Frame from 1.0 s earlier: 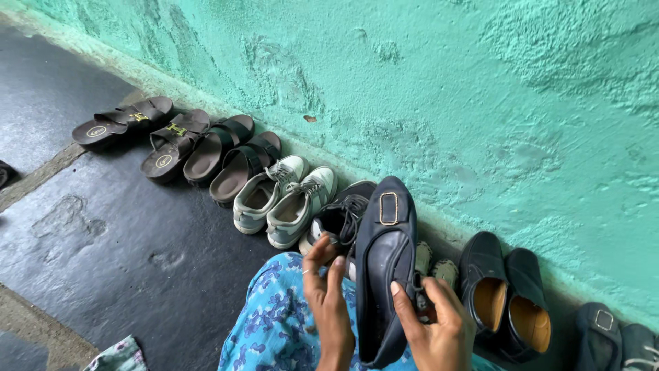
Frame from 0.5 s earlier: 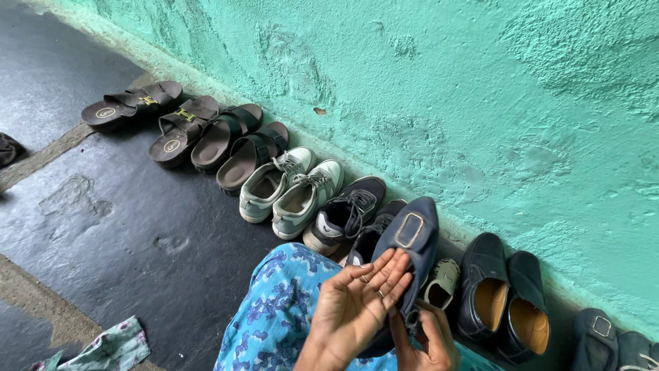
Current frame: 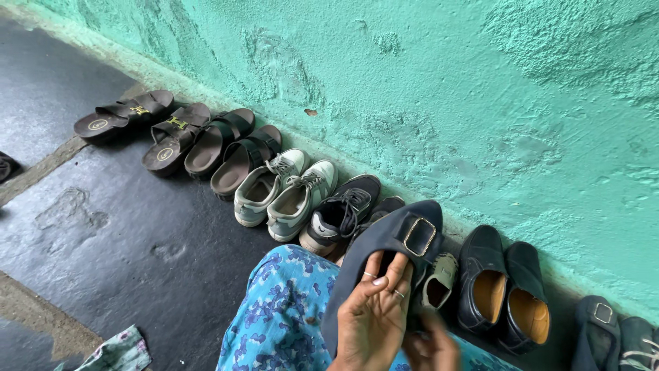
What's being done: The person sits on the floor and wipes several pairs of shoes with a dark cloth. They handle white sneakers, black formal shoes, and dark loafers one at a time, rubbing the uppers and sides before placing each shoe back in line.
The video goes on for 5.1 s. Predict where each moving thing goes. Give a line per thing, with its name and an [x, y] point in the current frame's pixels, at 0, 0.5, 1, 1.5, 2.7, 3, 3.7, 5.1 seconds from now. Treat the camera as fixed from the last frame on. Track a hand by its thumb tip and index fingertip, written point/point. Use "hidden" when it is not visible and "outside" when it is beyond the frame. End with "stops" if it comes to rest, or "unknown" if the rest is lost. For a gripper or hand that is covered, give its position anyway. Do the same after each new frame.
navy pointed flat shoe with buckle: [379, 263] [378, 263] [380, 255] [377, 235] [362, 244] [363, 245] [348, 276] [369, 252]
small dark wiping cloth: [400, 286] [388, 246] [394, 258] [419, 269] [394, 271] [389, 275] [421, 237] [452, 273]
left hand: [379, 279]/[388, 239] [369, 279]/[402, 266] [351, 267]/[385, 261] [322, 254]/[358, 243] [324, 263]/[370, 241] [325, 267]/[368, 244] [355, 287]/[365, 256] [332, 268]/[374, 244]
right hand: [413, 325]/[422, 308] [403, 270]/[397, 237] [398, 283]/[405, 257] [430, 289]/[433, 261] [412, 281]/[410, 252] [407, 285]/[409, 256] [405, 251]/[418, 242] [459, 280]/[452, 249]

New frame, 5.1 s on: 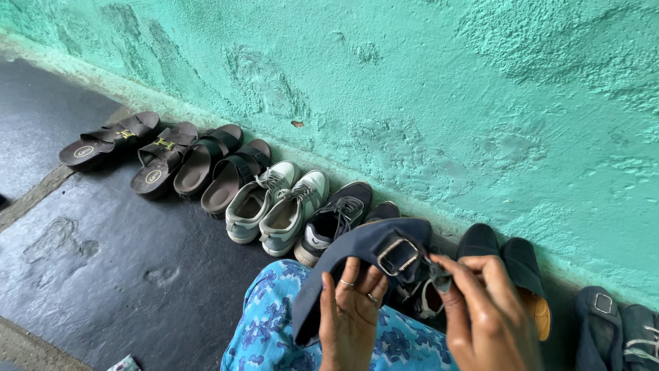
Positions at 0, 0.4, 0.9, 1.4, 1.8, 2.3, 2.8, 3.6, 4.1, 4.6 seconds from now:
navy pointed flat shoe with buckle: [358, 258] [345, 257] [349, 259] [374, 248] [363, 247] [350, 258] [347, 236] [331, 247] [347, 244] [369, 251]
small dark wiping cloth: [437, 274] [407, 254] [409, 262] [411, 244] [374, 302] [374, 325] [353, 282] [400, 306] [389, 284] [407, 277]
left hand: [323, 276]/[364, 250] [317, 282]/[359, 249] [331, 283]/[365, 250] [319, 265]/[359, 248] [303, 261]/[344, 238] [291, 257]/[330, 237] [308, 262]/[331, 256] [296, 252]/[306, 237] [351, 283]/[343, 234] [370, 306]/[364, 245]
right hand: [444, 281]/[435, 251] [415, 263]/[404, 229] [424, 263]/[414, 236] [426, 250]/[415, 220] [386, 323]/[370, 298] [357, 317]/[374, 303] [344, 300]/[342, 283] [393, 327]/[398, 315] [398, 312]/[387, 294] [402, 292]/[407, 275]

